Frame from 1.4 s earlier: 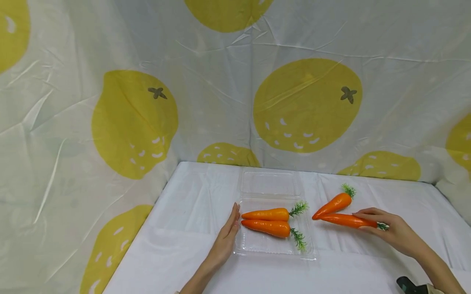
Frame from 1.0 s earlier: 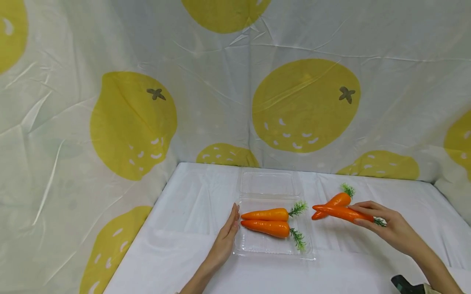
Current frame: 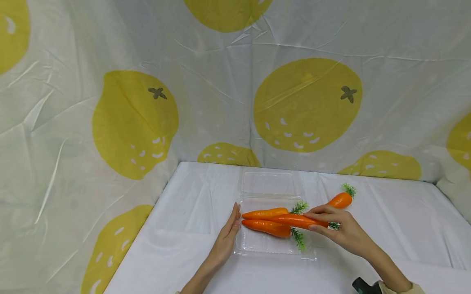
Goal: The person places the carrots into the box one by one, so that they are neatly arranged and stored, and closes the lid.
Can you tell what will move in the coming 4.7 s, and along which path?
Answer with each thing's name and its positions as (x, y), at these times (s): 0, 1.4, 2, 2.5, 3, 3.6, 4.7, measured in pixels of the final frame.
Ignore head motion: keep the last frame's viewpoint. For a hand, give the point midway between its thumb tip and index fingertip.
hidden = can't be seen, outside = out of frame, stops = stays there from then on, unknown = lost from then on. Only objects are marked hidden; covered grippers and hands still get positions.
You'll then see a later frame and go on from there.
orange toy carrot with green leaves: (300, 221) (266, 237) (267, 245) stops
right hand: (304, 224) (267, 238) (268, 246) (269, 247) (267, 241) (285, 226) (331, 207)

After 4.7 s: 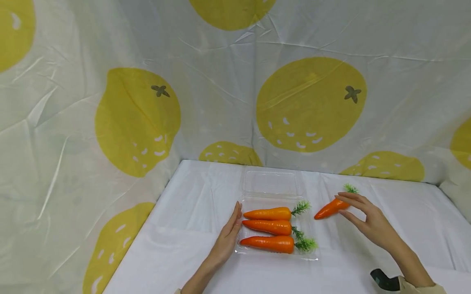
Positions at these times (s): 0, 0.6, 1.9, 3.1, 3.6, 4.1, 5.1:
orange toy carrot with green leaves: (335, 207) (335, 207) (335, 207) (334, 208) (332, 208) (334, 209) (347, 195)
right hand: (334, 207) (354, 205) (347, 203) (333, 207) (331, 208) (335, 209) (349, 198)

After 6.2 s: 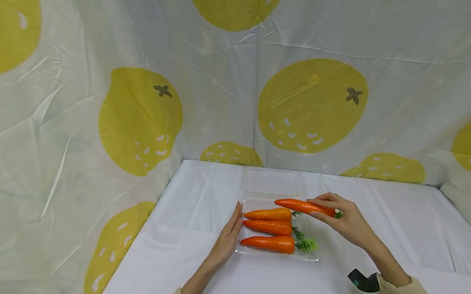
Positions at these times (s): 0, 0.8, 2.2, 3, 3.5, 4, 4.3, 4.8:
orange toy carrot with green leaves: (306, 207) (282, 219) (267, 231) stops
right hand: (306, 211) (280, 221) (263, 231) (264, 232) (264, 232) (264, 231) (268, 227) (282, 209)

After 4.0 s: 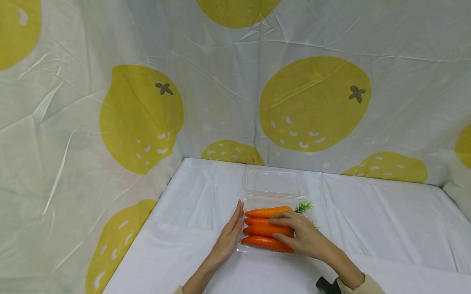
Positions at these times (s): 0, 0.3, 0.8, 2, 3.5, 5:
right hand: (266, 231) (270, 226) (284, 208) (305, 183) (301, 184) (305, 177)

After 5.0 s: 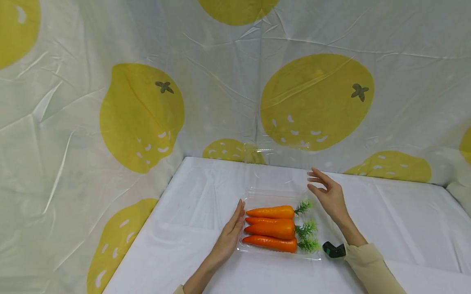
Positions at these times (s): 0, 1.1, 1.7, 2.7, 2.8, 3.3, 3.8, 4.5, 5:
clear plastic box with hinged lid: (279, 207) (279, 206) (279, 207) (279, 209) (279, 210) (279, 213) (280, 216) (280, 221) (279, 222)
right hand: (306, 177) (311, 174) (312, 174) (318, 170) (318, 170) (321, 174) (323, 187) (321, 200) (319, 209)

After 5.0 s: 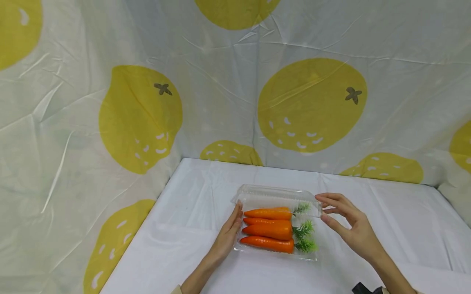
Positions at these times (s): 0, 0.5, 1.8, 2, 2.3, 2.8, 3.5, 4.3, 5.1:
right hand: (316, 209) (315, 220) (312, 229) (308, 229) (306, 229) (304, 232) (302, 234) stops

